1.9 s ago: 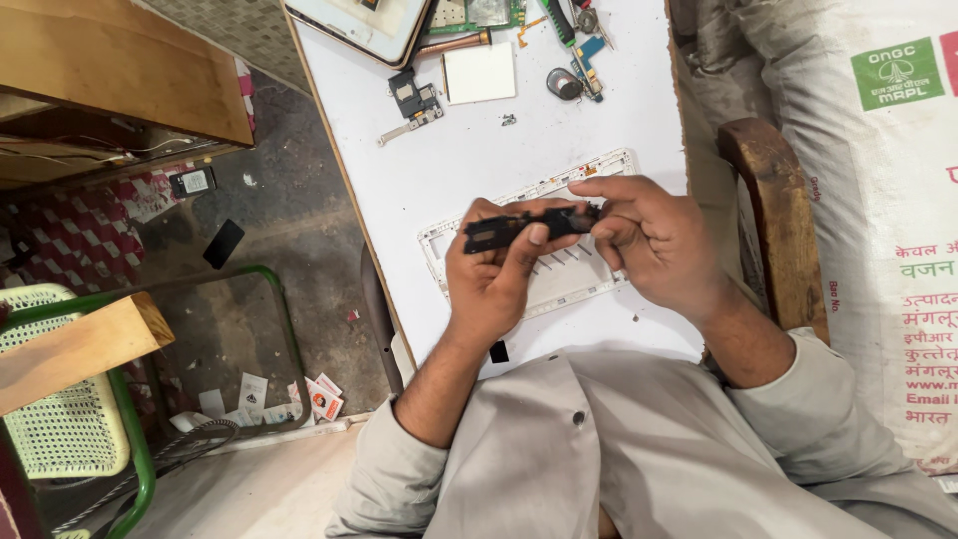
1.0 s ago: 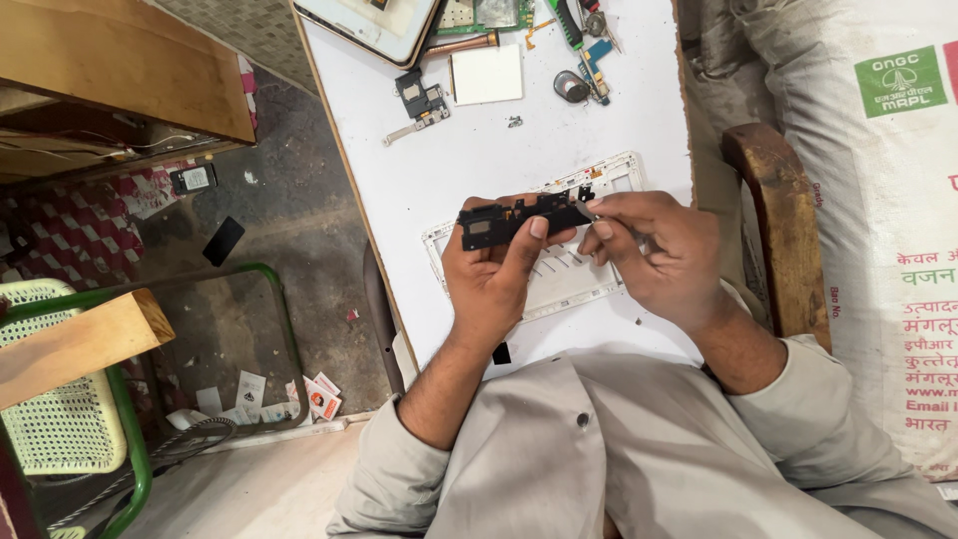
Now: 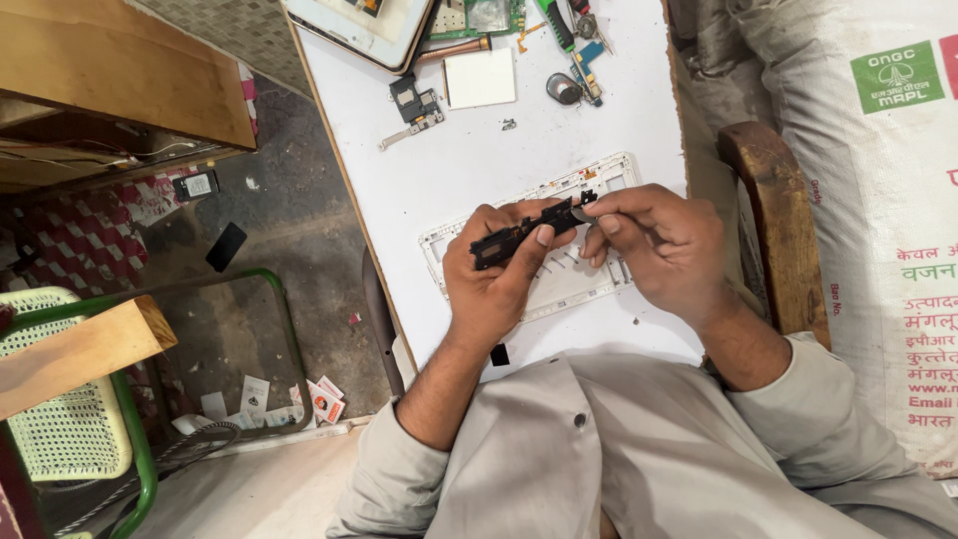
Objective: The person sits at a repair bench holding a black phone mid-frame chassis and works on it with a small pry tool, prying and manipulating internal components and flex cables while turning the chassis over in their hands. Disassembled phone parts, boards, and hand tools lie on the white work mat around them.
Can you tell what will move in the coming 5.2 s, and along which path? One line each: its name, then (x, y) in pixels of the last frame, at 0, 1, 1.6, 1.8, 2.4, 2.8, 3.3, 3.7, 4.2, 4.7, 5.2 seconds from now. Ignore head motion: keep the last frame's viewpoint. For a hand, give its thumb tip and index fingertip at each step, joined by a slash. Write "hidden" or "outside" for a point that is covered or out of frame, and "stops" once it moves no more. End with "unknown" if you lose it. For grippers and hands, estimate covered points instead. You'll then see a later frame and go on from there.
black plastic phone chassis piece: (531, 229) (542, 237) (530, 229) (531, 225) (541, 222) (535, 217) (534, 214) (541, 221) (534, 215) (521, 210) (509, 239)
small metal pry tool: (587, 216) (597, 213) (592, 213) (584, 216) (598, 201) (623, 204) (600, 161) (600, 167) (615, 202) (905, 98) hidden
left hand: (542, 230)/(523, 246) (557, 233)/(536, 251) (538, 227)/(525, 234) (540, 225)/(528, 233) (550, 223)/(537, 230) (544, 219)/(531, 188) (550, 217)/(542, 193) (555, 220)/(552, 199) (542, 216)/(537, 194) (533, 209)/(522, 188) (510, 225)/(507, 216)
right hand: (607, 218)/(591, 210) (614, 211)/(592, 198) (612, 214)/(597, 204) (604, 213)/(590, 207) (611, 200)/(597, 185) (638, 181)/(619, 174) (577, 209)/(582, 175) (589, 202)/(587, 184) (639, 171)/(633, 171) (863, 77)/(875, 73) (641, 252)/(708, 245)

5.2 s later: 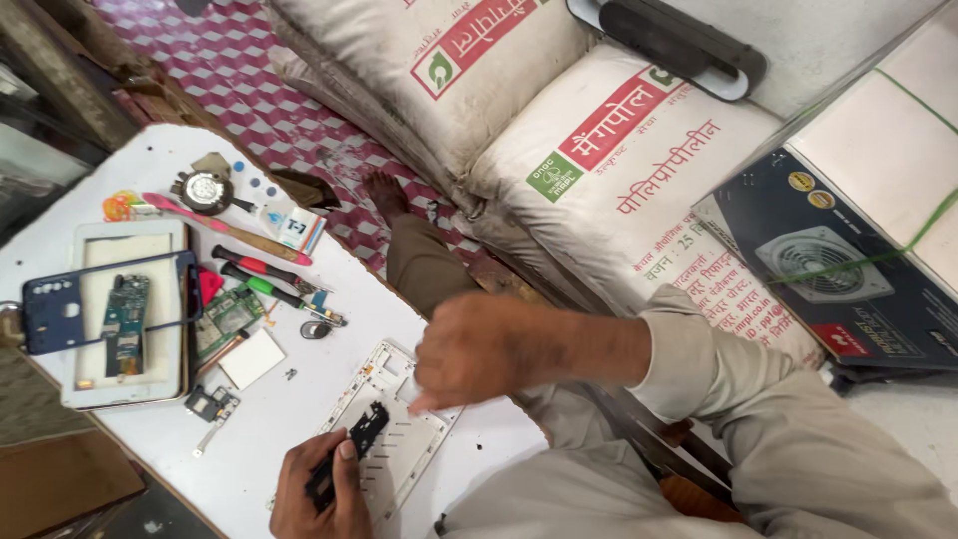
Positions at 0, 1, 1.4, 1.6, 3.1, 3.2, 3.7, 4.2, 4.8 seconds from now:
black plastic phone chassis piece: (350, 449) (334, 444) (331, 450) (325, 444) (332, 427) stops
left hand: (343, 438)/(339, 432) (335, 432)/(331, 430) (340, 434)/(327, 432) (325, 439)/(325, 436) (333, 433)/(328, 424) (334, 435)/(329, 425) (322, 435)/(321, 426) stops
right hand: (419, 408)/(457, 375) (377, 423)/(339, 409) (369, 426)/(339, 415) (368, 427)/(338, 416) (360, 424)/(350, 418) (360, 426)/(350, 421) (362, 422)/(347, 414) (359, 424)/(347, 414) (365, 421)/(335, 411)

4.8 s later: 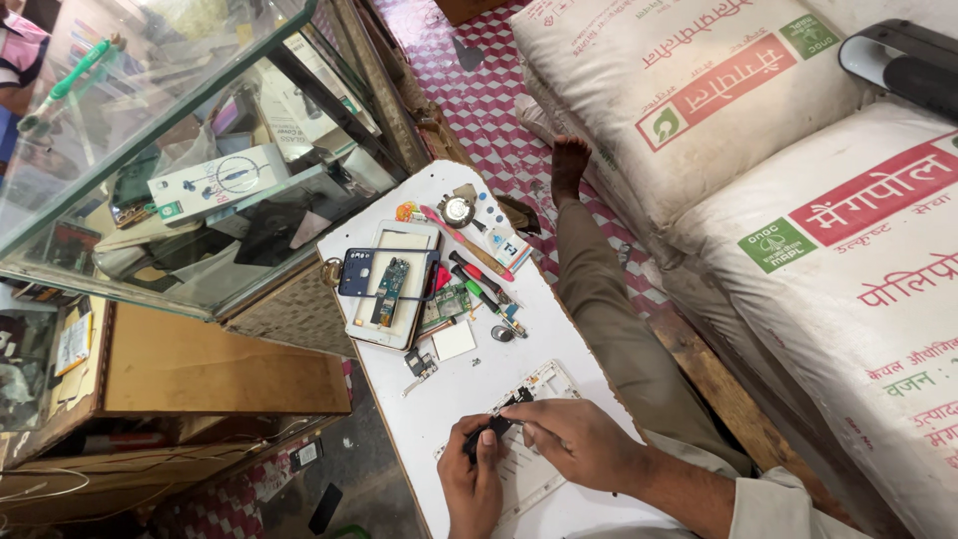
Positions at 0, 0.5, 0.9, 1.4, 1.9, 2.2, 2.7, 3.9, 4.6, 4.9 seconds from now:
black plastic phone chassis piece: (498, 422) (495, 422) (489, 432) (490, 438) (484, 436) (482, 435) (477, 434) (480, 435) stops
left hand: (487, 430)/(489, 424) (482, 433)/(488, 427) (475, 443)/(481, 434) (475, 448)/(478, 441) (478, 451)/(470, 443) (477, 450)/(466, 442) (469, 452)/(460, 443) (473, 451)/(467, 443) stops
right hand: (530, 430)/(508, 411) (529, 442)/(509, 422) (533, 446)/(506, 427) (535, 446)/(506, 424) (536, 442)/(510, 419) (535, 446)/(506, 423) (528, 447)/(507, 431) stops

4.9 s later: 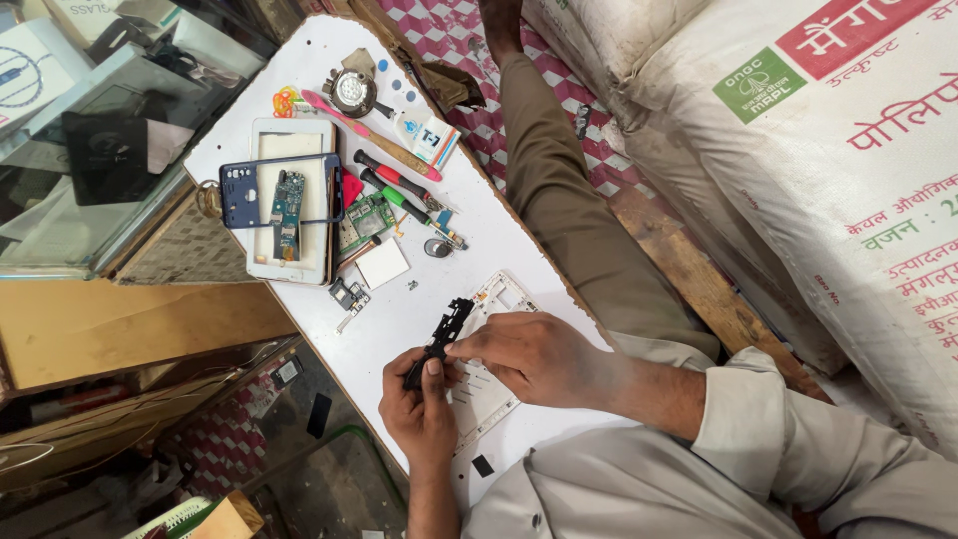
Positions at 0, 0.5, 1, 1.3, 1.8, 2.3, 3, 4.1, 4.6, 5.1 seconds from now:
black plastic phone chassis piece: (439, 343) (441, 341) (446, 336) (446, 337) (452, 329) (461, 315) (461, 303) (469, 289) stops
left hand: (433, 362)/(427, 353) (436, 359)/(433, 351) (438, 355)/(437, 347) (439, 354)/(437, 344) (446, 346)/(444, 339) (456, 335)/(451, 327) (455, 316)/(453, 309) (468, 305)/(457, 300) stops
right hand: (482, 360)/(453, 350) (484, 358)/(452, 348) (487, 358)/(453, 345) (488, 354)/(453, 343) (491, 348)/(456, 338) (494, 335)/(463, 323) (511, 283)/(501, 275) (507, 272)/(497, 268) (509, 281)/(489, 266) (508, 280)/(486, 263)

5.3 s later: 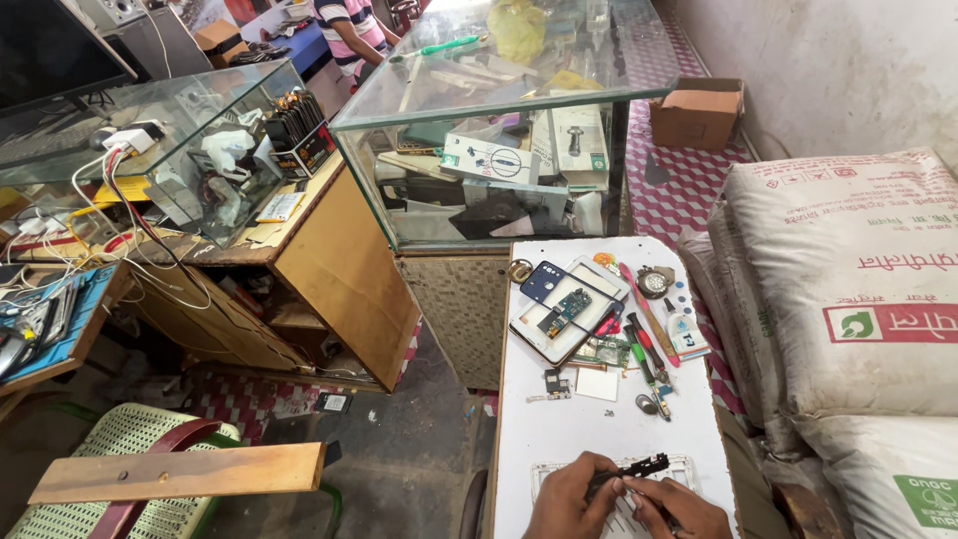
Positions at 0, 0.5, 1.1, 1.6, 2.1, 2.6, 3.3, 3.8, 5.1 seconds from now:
small metal pry tool: (638, 491) (639, 491) (638, 492) (639, 492) (652, 508) stops

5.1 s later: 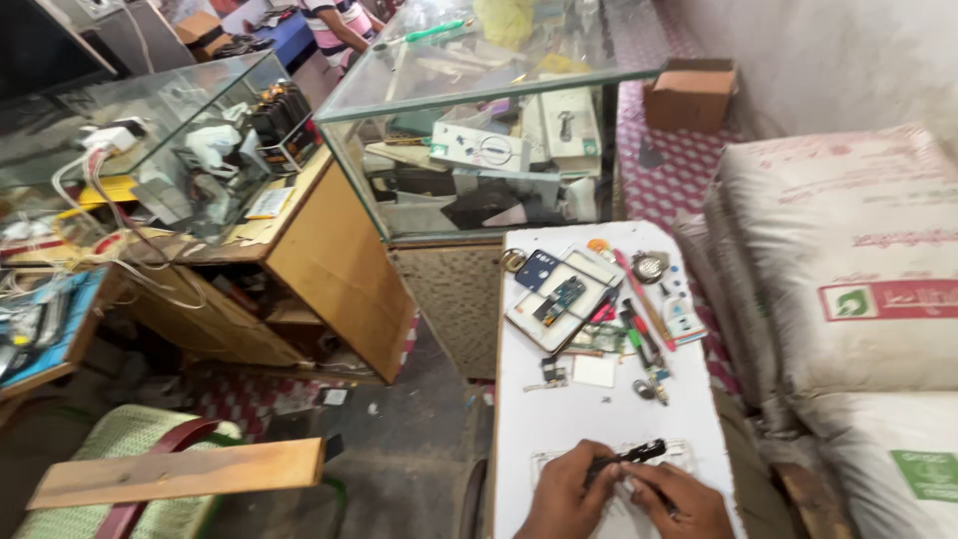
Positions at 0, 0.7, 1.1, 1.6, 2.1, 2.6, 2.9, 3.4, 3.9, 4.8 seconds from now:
black plastic phone chassis piece: (626, 458) (627, 458) (626, 459) (588, 442) (599, 452) (599, 451) (597, 451) (588, 449) (601, 456) (607, 467)
small metal pry tool: (651, 490) (649, 490) (649, 488) (685, 455) (622, 463) (647, 480) (657, 477) (667, 436) (655, 456) (661, 486)
left hand: (614, 467)/(606, 458) (615, 468)/(608, 463) (614, 467)/(609, 462) (572, 454)/(575, 450) (584, 462)/(588, 454) (586, 464)/(591, 452) (585, 465)/(588, 448) (573, 459)/(575, 442) (586, 468)/(588, 449) (612, 491)/(593, 460)
right hand: (634, 486)/(626, 461) (638, 487)/(629, 467) (637, 486)/(629, 465) (693, 479)/(686, 456) (641, 471)/(640, 463) (627, 467)/(618, 448) (636, 464)/(627, 445) (673, 450)/(670, 434) (649, 457)/(643, 435) (632, 468)/(623, 442)

